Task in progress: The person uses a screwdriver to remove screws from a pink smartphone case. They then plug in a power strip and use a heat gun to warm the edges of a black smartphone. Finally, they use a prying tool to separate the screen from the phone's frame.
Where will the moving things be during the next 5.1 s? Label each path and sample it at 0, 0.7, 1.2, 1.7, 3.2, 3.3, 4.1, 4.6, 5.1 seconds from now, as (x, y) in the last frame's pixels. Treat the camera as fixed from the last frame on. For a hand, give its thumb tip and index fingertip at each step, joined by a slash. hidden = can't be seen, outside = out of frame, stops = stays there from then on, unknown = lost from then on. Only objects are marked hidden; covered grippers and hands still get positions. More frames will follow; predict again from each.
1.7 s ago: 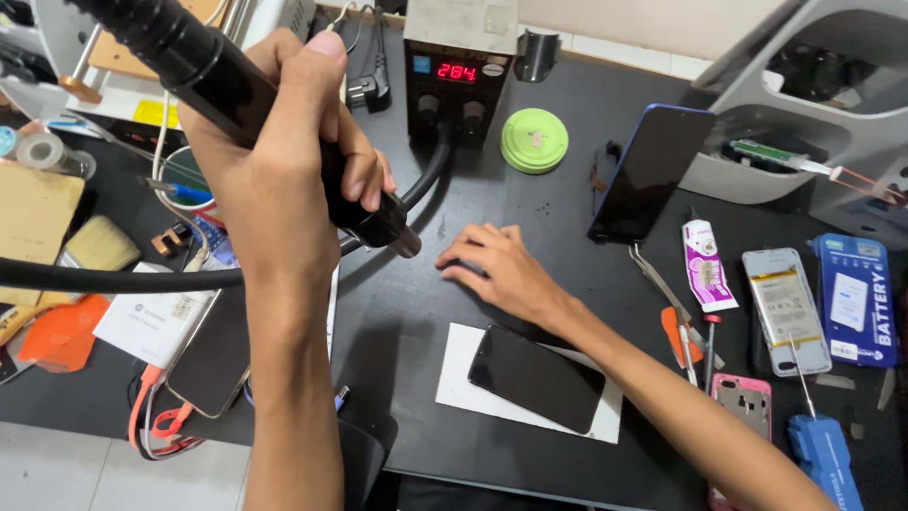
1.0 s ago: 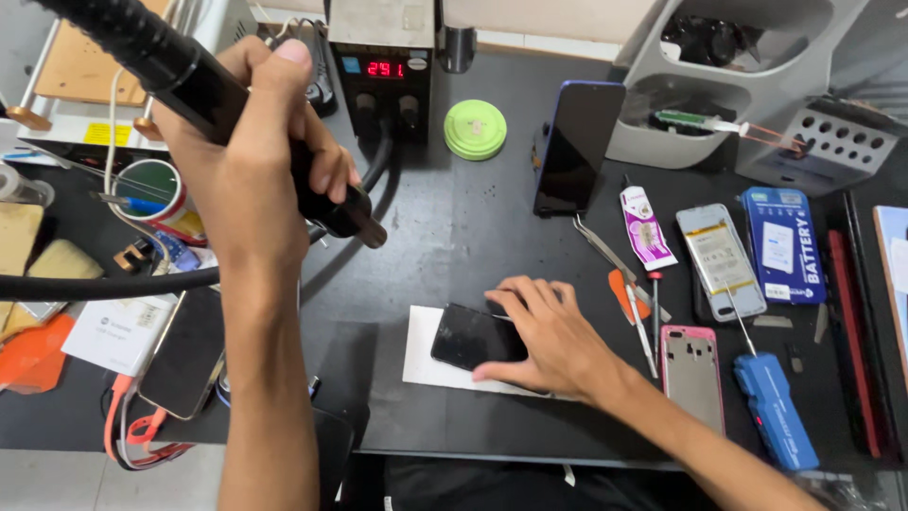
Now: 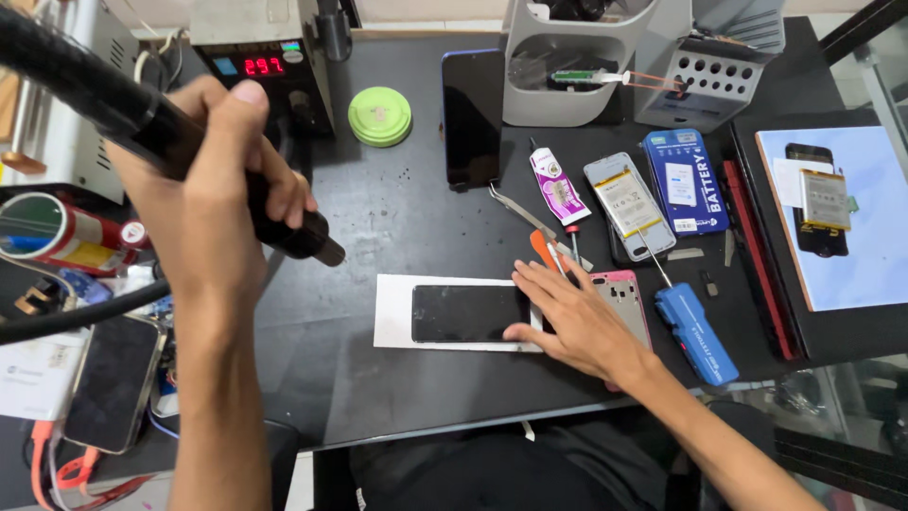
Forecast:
black heat gun handpiece with hose: (216, 173) (240, 173) (257, 196) (343, 218) (437, 239) (423, 229) (317, 198) (397, 222) (475, 268)
left hand: (252, 89)/(241, 170) (262, 74)/(257, 150) (279, 110)/(273, 178) (373, 160)/(357, 206) (486, 210)/(462, 246) (471, 201)/(448, 241) (355, 155)/(323, 200) (448, 208)/(409, 242) (529, 277)/(477, 298)
right hand: (508, 336)/(514, 273) (435, 260)/(457, 202) (464, 306)/(458, 247) (483, 246)/(453, 225) (549, 293)/(550, 225) (556, 288)/(552, 223) (428, 321)/(417, 256) (599, 258)/(613, 260) (603, 260)/(606, 260)

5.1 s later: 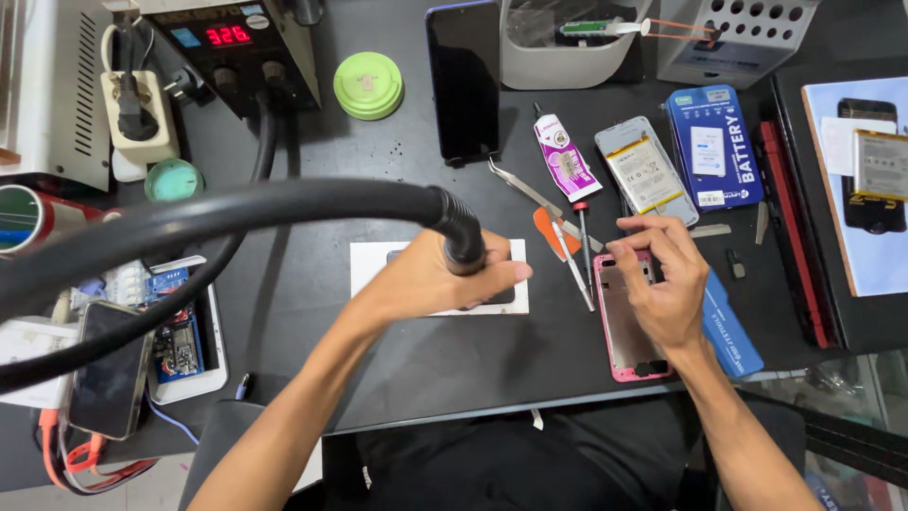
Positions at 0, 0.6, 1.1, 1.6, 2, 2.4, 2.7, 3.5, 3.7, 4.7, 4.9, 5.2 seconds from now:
black heat gun handpiece with hose: (464, 260) (453, 233) (408, 210) (369, 219) (402, 248) (451, 264) (480, 265) (477, 255) (446, 246) (369, 222) (395, 211) (457, 204)
left hand: (525, 271)/(467, 294) (519, 220)/(474, 259) (471, 194)/(424, 233) (431, 221)/(379, 247) (454, 281)/(400, 286) (502, 296)/(438, 288) (536, 292)/(485, 301) (533, 273)/(472, 286) (508, 253)/(447, 275) (409, 188)/(383, 237) (436, 174)/(410, 224) (503, 179)/(466, 223)
right hand: (617, 245)/(620, 244) (609, 246)/(606, 246) (609, 246)/(605, 247) (609, 245)/(605, 246) (609, 243)/(604, 245) (607, 245)/(602, 244) (605, 247)/(602, 245) (606, 248)/(601, 247) (612, 246)/(604, 248) (591, 263)/(585, 268) (593, 264)/(587, 269) (599, 263)/(594, 264)

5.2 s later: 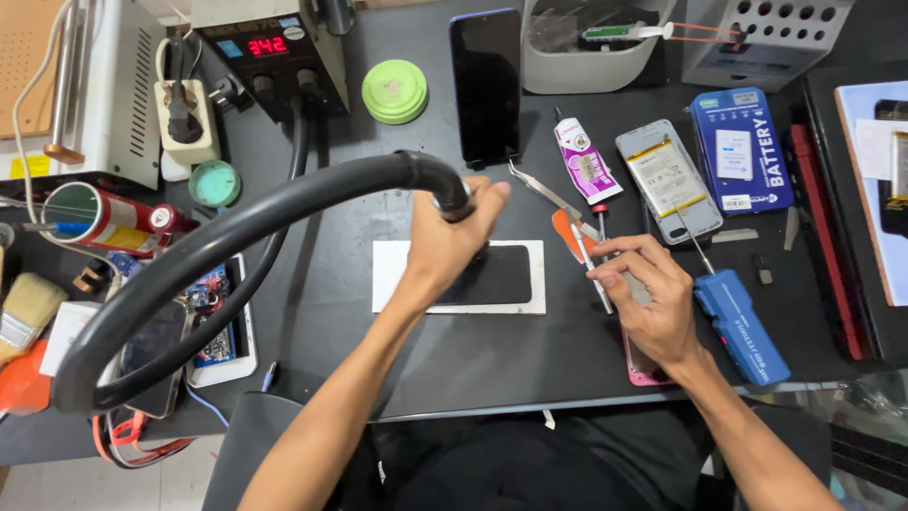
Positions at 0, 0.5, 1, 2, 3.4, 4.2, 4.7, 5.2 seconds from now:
black heat gun handpiece with hose: (458, 212) (535, 217) (520, 238) (377, 218) (515, 268) (456, 278) (390, 276) (375, 237)
left hand: (503, 187)/(467, 229) (584, 203)/(543, 239) (571, 226)/(534, 261) (414, 186)/(388, 229) (565, 261)/(524, 292) (506, 264)/(464, 299) (435, 252)/(408, 298) (412, 205)/(395, 248)

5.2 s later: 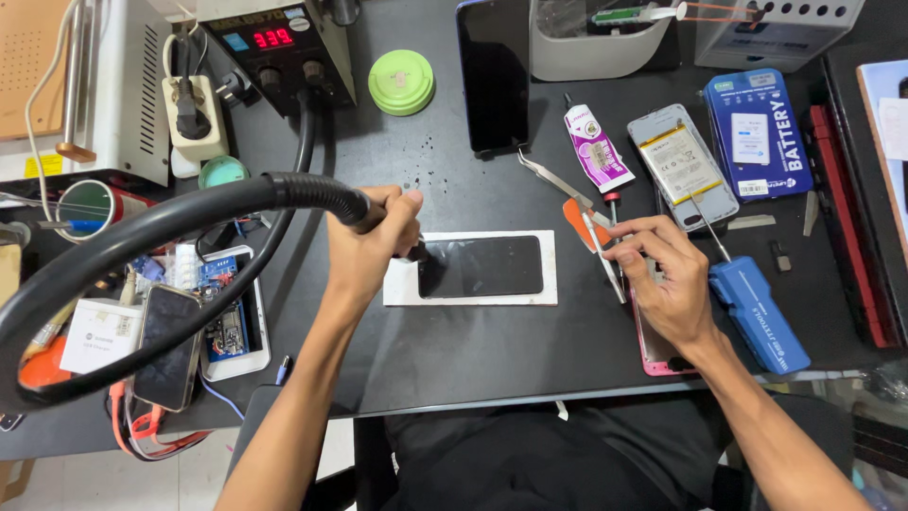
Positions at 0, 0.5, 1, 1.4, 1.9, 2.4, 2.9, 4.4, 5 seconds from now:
black heat gun handpiece with hose: (380, 226) (460, 204) (515, 199) (434, 211) (374, 229) (417, 270) (508, 259) (380, 230) (442, 199)
left hand: (416, 193)/(401, 237) (507, 179)/(472, 221) (564, 187)/(535, 217) (477, 186)/(446, 230) (413, 202)/(393, 246) (460, 249)/(434, 295) (558, 248)/(521, 280) (421, 208)/(400, 251) (488, 176)/(459, 217)

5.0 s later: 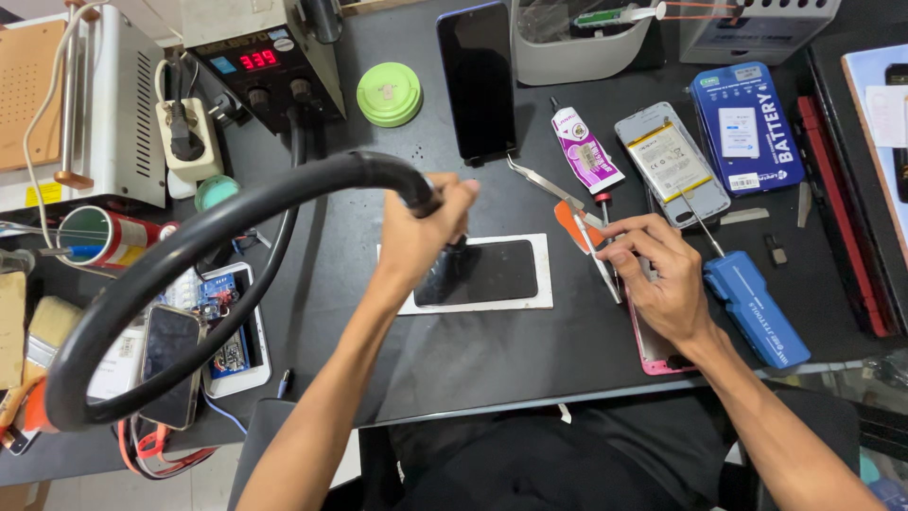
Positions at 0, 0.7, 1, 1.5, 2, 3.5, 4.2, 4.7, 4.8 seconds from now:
black heat gun handpiece with hose: (431, 209) (474, 209) (405, 223) (380, 260) (437, 272) (374, 254) (435, 215) (493, 214) (477, 214)
left hand: (475, 183)/(448, 225) (520, 191)/(482, 230) (445, 196)/(421, 237) (421, 236)/(400, 282) (483, 256)/(453, 298) (415, 230)/(391, 275) (479, 193)/(451, 235) (541, 195)/(508, 231) (526, 198)/(487, 232)

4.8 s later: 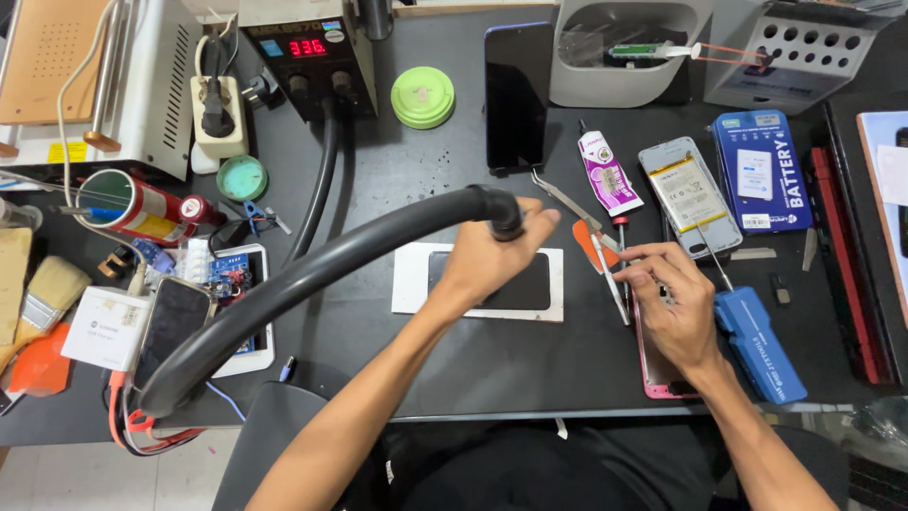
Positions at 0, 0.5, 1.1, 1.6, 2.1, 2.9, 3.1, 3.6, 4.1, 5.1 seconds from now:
black heat gun handpiece with hose: (506, 226) (424, 230) (410, 269) (486, 281) (534, 278) (440, 228) (448, 114) (348, 13) (370, 27) (371, 32)
left hand: (557, 214)/(515, 243) (467, 204)/(441, 248) (445, 249)/(422, 293) (526, 272)/(482, 305) (577, 274)/(526, 299) (501, 236)/(472, 206) (446, 228)/(412, 151) (494, 342)/(511, 296) (452, 299)/(440, 251) (441, 329)/(438, 246)
right hand: (630, 268)/(621, 271) (624, 269)/(616, 271) (628, 269)/(619, 274) (628, 270)/(620, 275) (633, 270)/(623, 273) (473, 304)/(443, 317) (457, 236)/(437, 237) (356, 106)/(360, 110) (377, 126)/(386, 125) (641, 257)/(648, 244)

